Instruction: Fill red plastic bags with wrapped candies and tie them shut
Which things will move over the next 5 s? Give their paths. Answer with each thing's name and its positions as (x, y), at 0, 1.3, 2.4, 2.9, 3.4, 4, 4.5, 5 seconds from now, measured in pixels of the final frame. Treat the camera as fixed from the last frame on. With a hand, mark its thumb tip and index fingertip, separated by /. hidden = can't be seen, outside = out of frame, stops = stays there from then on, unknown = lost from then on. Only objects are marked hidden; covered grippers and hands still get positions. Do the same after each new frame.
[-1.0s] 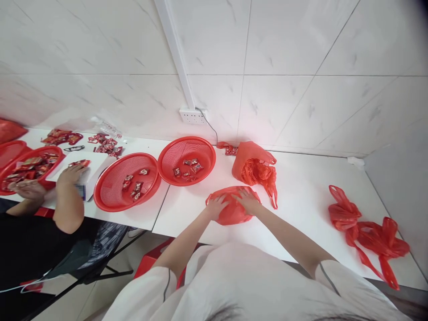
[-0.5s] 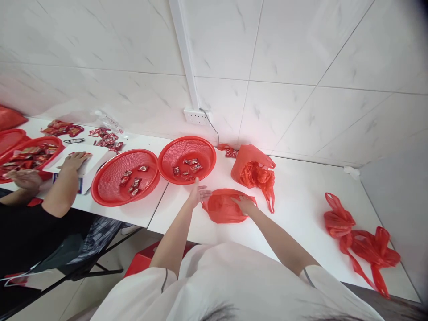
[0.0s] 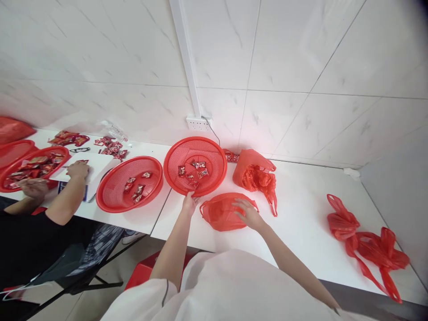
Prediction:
red plastic colander: (195, 167) (220, 172) (197, 176) (231, 179) (207, 175) (192, 176) (238, 182) (228, 181)
red wrapped candy: hidden hidden hidden (216, 200) (227, 210) (230, 208) hidden hidden
left hand: (194, 191)/(195, 187) (210, 209)/(210, 204) (194, 211)/(194, 209) (214, 215)/(213, 211) (199, 212)/(196, 207) (187, 213)/(185, 210) (213, 221)/(210, 213) (211, 217)/(209, 211)
right hand: (236, 211)/(232, 204) (214, 202)/(212, 200) (237, 203)/(238, 196) (218, 213)/(216, 200) (226, 209)/(223, 205) (233, 203)/(234, 196) (211, 213)/(210, 200) (216, 204)/(213, 200)

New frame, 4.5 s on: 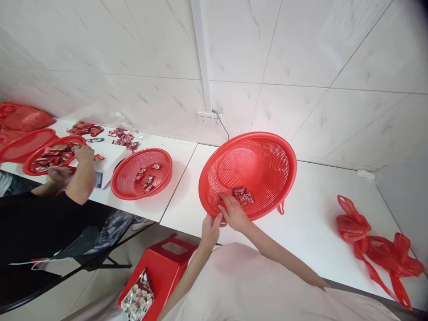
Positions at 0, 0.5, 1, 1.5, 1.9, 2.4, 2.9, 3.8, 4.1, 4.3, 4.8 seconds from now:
red plastic colander: (247, 177) (237, 175) (218, 175) (193, 172) (201, 172) (210, 172) (221, 170) (216, 172) (243, 177) (247, 178) (239, 180)
bunch of red wrapped candies: (224, 196) (229, 195) (248, 185) (244, 204) (244, 203) (243, 201) hidden hidden hidden hidden hidden
red wrapped candy: hidden hidden hidden hidden hidden hidden hidden hidden (231, 194) (233, 193) (229, 213)
left hand: (221, 213)/(218, 206) (219, 209)/(216, 204) (207, 208)/(206, 205) (191, 206)/(188, 203) (195, 206)/(193, 203) (197, 205)/(195, 202) (206, 205)/(205, 202) (199, 206)/(198, 203) (211, 206)/(211, 203) stops
right hand: (220, 205)/(218, 193) (224, 197)/(221, 194) (246, 183)/(243, 182) (246, 198)/(244, 203) (243, 203)/(241, 201) (248, 197)/(249, 188) (224, 212)/(222, 202) (254, 199)/(255, 189) (230, 202)/(236, 184) (225, 211)/(228, 192) (223, 232)/(221, 207)

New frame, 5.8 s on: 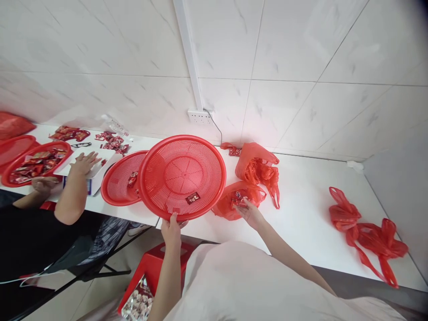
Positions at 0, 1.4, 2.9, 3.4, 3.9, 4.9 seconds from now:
red plastic colander: (183, 177) (194, 175) (183, 202) (157, 189) (132, 177) (132, 177)
red plastic colander: (127, 178) (127, 178) (129, 157) (175, 161) (175, 165) (195, 165)
red wrapped candy: (193, 198) (239, 200) hidden hidden hidden hidden
left hand: (176, 212)/(174, 210) (187, 209)/(185, 206) (143, 192)/(141, 191) (168, 202)/(166, 199) (174, 196)/(173, 194) (209, 199)/(205, 197)
right hand: (242, 199)/(239, 202) (242, 196)/(234, 200) (203, 214)/(202, 211) unknown

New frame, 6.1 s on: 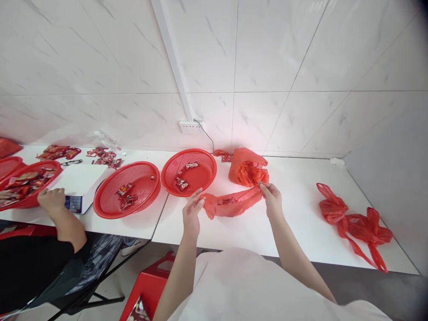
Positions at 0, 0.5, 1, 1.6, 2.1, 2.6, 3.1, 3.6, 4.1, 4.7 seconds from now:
red plastic bag: (231, 203) (228, 222) (226, 212) (222, 200) (235, 212) (225, 207) (232, 199) (234, 206) (257, 218) (318, 209)
left hand: (203, 200)/(203, 198) (235, 202)/(235, 209) (224, 193)/(231, 196) (226, 198)/(231, 199) (226, 196)/(227, 208) (222, 190)/(221, 203) (205, 188)/(204, 199) (210, 196)/(210, 198) (211, 215)/(213, 220) (210, 215)/(213, 221)
right hand: (260, 184)/(261, 187) (230, 205)/(225, 202) (244, 193)/(244, 191) (239, 193)/(236, 191) (234, 194)/(232, 186) (245, 192)/(243, 186) (270, 180)/(266, 181) (241, 197)/(241, 191) (264, 216)/(262, 213) (265, 193)/(265, 195)

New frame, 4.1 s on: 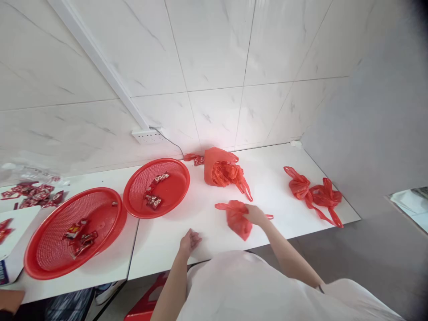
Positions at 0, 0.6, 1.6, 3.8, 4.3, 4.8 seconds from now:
red plastic bag: (239, 218) (289, 195) stops
red plastic bag: hidden (242, 182) (214, 209) hidden hidden hidden
left hand: (194, 228)/(197, 234) (193, 229)/(197, 234) (199, 210)/(201, 206) unknown
right hand: (246, 214)/(243, 211) (242, 191)/(243, 192) (232, 208)/(221, 198) unknown

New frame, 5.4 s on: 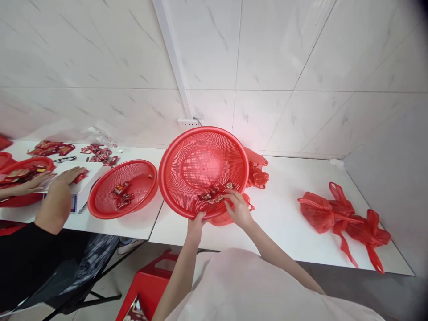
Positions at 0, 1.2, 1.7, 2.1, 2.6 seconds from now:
red plastic colander: (203, 172) (190, 182) (175, 183) (178, 184) (216, 190)
bunch of red wrapped candies: (227, 189) (245, 198) (236, 211) (232, 208) hidden
left hand: (206, 210)/(200, 198) (189, 219)/(183, 210) (179, 222)/(173, 214) (181, 222)/(177, 215) (203, 227)/(200, 219)
right hand: (227, 201)/(222, 196) (243, 194)/(246, 193) (239, 203)/(240, 207) (231, 211)/(231, 205) (213, 212)/(218, 196)

